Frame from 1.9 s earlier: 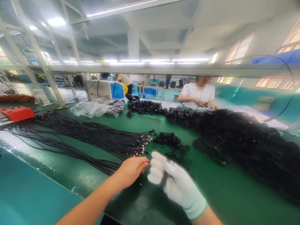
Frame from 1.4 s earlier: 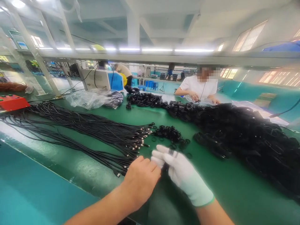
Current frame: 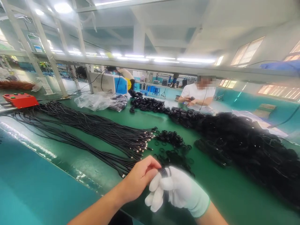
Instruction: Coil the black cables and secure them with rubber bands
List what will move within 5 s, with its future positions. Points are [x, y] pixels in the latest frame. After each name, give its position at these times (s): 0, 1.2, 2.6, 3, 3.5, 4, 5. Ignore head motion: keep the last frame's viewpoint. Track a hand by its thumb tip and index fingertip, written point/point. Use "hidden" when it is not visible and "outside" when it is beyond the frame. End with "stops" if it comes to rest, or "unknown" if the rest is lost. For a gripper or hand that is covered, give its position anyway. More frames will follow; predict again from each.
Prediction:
black cable: [165, 181] [167, 190] [168, 176] [169, 175] [172, 169] [184, 162] [179, 169]
black rubber band: hidden hidden hidden hidden hidden [157, 156] [164, 171]
left hand: [156, 170]/[159, 170] [163, 181]/[173, 180] [163, 169]/[163, 164] [159, 161]/[158, 159] [168, 183]/[167, 182] [153, 155]/[155, 155] [162, 177]/[160, 178]
right hand: [163, 181]/[152, 189] [163, 208]/[157, 224] [162, 180]/[157, 175] [165, 172]/[160, 169] [169, 163]/[166, 165] [175, 157]/[175, 155] [174, 184]/[167, 170]

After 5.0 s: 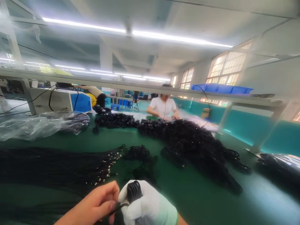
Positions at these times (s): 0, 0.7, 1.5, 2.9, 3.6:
black cable: [135, 197] [130, 198] [140, 192] [125, 197] [123, 200]
black rubber band: [120, 206] [128, 208] [131, 194] hidden hidden
left hand: [117, 216]/[116, 219] outside/[133, 192] [125, 201]/[127, 206] [127, 198]/[125, 200] [115, 198]/[127, 188]
right hand: [127, 221]/[122, 204] [125, 216]/[128, 177] [137, 207]/[125, 185] [120, 220]/[121, 196] [119, 223]/[118, 193]

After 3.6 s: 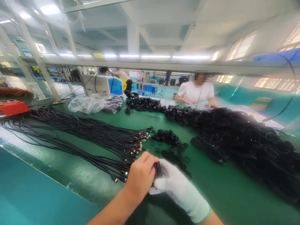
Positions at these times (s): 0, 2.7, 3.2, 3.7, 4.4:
black cable: [157, 170] hidden [241, 157] hidden hidden
right hand: [155, 186]/[151, 163] [201, 159]/[198, 155] [232, 160]/[236, 157] [198, 147]/[192, 144] [157, 178]/[144, 186]

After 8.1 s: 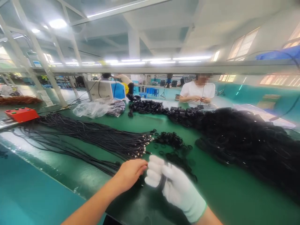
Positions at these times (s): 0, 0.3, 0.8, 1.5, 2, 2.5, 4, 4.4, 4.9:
black cable: [163, 178] [169, 170] [162, 180] [164, 186] [166, 199] [166, 207] [165, 177] [162, 189] [183, 168]
left hand: [146, 168]/[149, 174] [152, 180]/[152, 186] [160, 177]/[155, 173] [159, 180]/[161, 176] [159, 190]/[170, 186] [159, 191]/[172, 192] [160, 187]/[161, 184] [152, 175]/[157, 175] [152, 164]/[154, 163]

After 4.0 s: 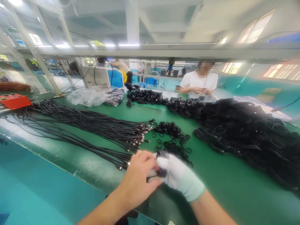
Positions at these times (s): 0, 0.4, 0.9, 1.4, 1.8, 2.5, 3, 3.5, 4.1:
black cable: [162, 163] [159, 174] [180, 156] [173, 157] [176, 159] [169, 163] [161, 163] [172, 164] [162, 160]
black rubber band: hidden hidden hidden [161, 158] [160, 158] [157, 164] [160, 172] [163, 161] hidden
left hand: [157, 173]/[158, 170] [150, 162]/[154, 162] [149, 151]/[152, 151] [158, 157]/[158, 162] [155, 154]/[155, 161] [155, 171]/[161, 154] [157, 176]/[159, 167] [164, 157]/[162, 157] [156, 155]/[159, 153]
right hand: [157, 161]/[153, 162] [153, 177]/[147, 173] [172, 153]/[168, 150] [165, 152]/[165, 146] [176, 165]/[165, 157] [162, 165]/[158, 157] [157, 173]/[158, 148] [170, 175]/[161, 156] [156, 165]/[155, 148]

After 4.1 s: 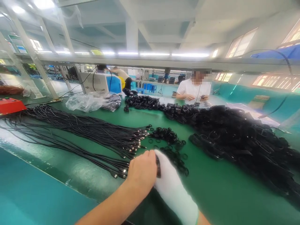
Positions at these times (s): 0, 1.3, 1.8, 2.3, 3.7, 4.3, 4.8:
black cable: [158, 167] [186, 146] hidden hidden hidden hidden hidden
black cable: hidden hidden hidden [96, 157] [186, 157] [156, 177] [159, 178]
left hand: [152, 162]/[155, 160] [131, 154]/[131, 151] [117, 166]/[121, 166] [96, 153]/[98, 153] [143, 165]/[143, 170] [153, 154]/[152, 156] [156, 178]/[149, 177]
right hand: [152, 173]/[151, 155] [186, 148]/[187, 142] unknown

